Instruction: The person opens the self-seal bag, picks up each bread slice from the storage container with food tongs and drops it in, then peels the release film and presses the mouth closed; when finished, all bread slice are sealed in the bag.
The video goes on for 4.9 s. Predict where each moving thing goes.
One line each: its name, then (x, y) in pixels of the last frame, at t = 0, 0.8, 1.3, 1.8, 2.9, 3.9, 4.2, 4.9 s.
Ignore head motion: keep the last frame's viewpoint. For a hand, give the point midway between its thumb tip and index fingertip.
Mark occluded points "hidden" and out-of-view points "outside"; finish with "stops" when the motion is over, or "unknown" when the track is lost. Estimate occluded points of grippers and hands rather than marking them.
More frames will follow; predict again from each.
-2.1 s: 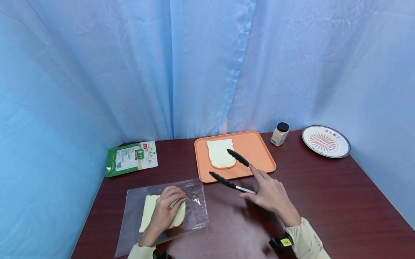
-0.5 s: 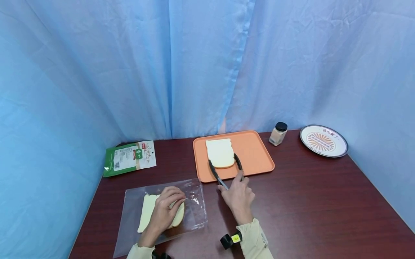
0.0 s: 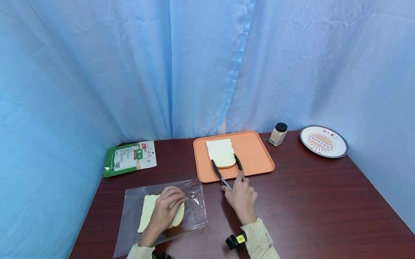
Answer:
black and steel food tongs: (234, 180) (239, 179) (245, 178) (253, 178) (266, 191) (259, 203) (257, 203) (254, 206)
white bread slice: (221, 153) (221, 151) (224, 149) (226, 149) (228, 170) (217, 196) (214, 198) (211, 203)
right hand: (235, 178) (240, 177) (246, 177) (254, 177) (269, 192) (264, 205) (260, 204) (258, 207)

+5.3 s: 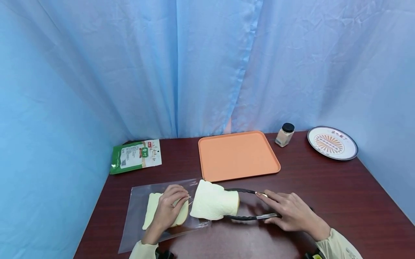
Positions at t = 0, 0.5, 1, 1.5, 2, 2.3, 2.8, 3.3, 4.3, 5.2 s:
black and steel food tongs: (257, 206) (254, 205) (248, 205) (238, 204) (229, 203) (223, 203) (216, 203) (211, 204) (202, 205) (200, 205)
white bread slice: (214, 201) (212, 201) (205, 204) (196, 205) (187, 206) (182, 206) (175, 205) (170, 206) (164, 209) (163, 209)
right hand: (262, 206) (258, 205) (250, 205) (241, 204) (231, 204) (227, 203) (219, 203) (215, 204) (206, 204) (205, 205)

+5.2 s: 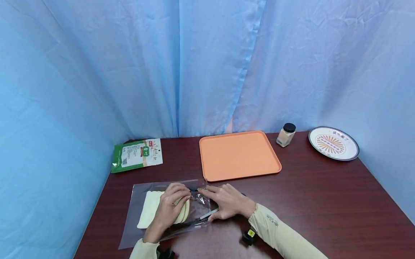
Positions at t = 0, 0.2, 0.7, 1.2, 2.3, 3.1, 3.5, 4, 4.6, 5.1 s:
black and steel food tongs: (201, 204) (202, 204) (211, 200) (227, 199) (299, 187) (322, 181) (320, 183) (317, 184) stops
right hand: (206, 204) (207, 203) (216, 200) (231, 199) (300, 185) (321, 181) (319, 181) (315, 184) (304, 169) (277, 168)

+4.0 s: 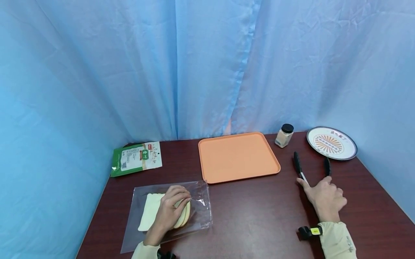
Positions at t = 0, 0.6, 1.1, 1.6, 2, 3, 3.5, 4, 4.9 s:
left hand: (194, 197) (196, 196) (195, 193) (186, 174) (194, 172) (204, 182) stops
right hand: (314, 184) (303, 169) (276, 169) (241, 168) (224, 170) (210, 179) stops

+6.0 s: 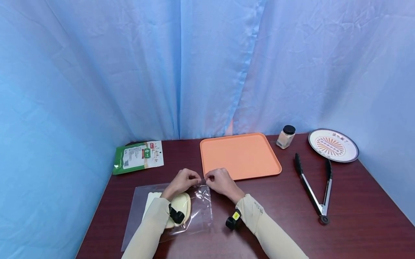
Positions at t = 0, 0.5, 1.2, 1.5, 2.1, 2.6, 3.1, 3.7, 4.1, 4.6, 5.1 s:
right hand: (210, 177) (209, 178) (211, 178) (212, 179) (211, 178) (211, 180) (211, 179) (212, 180) (213, 182) (217, 189) (221, 195)

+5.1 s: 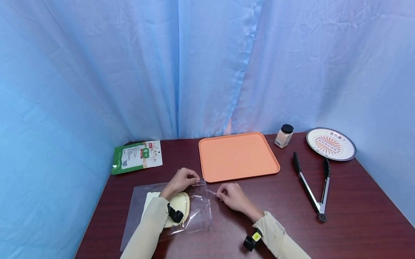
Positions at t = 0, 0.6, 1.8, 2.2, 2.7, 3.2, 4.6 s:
thin clear release film strip: (209, 204) (210, 204) (221, 212) (227, 217) (237, 220) (251, 202) (250, 186)
left hand: (203, 180) (203, 180) (203, 180) (203, 180) (203, 180) (203, 180) (200, 172)
right hand: (220, 194) (228, 200) (248, 215) (257, 220) (266, 222) (280, 201) (260, 180)

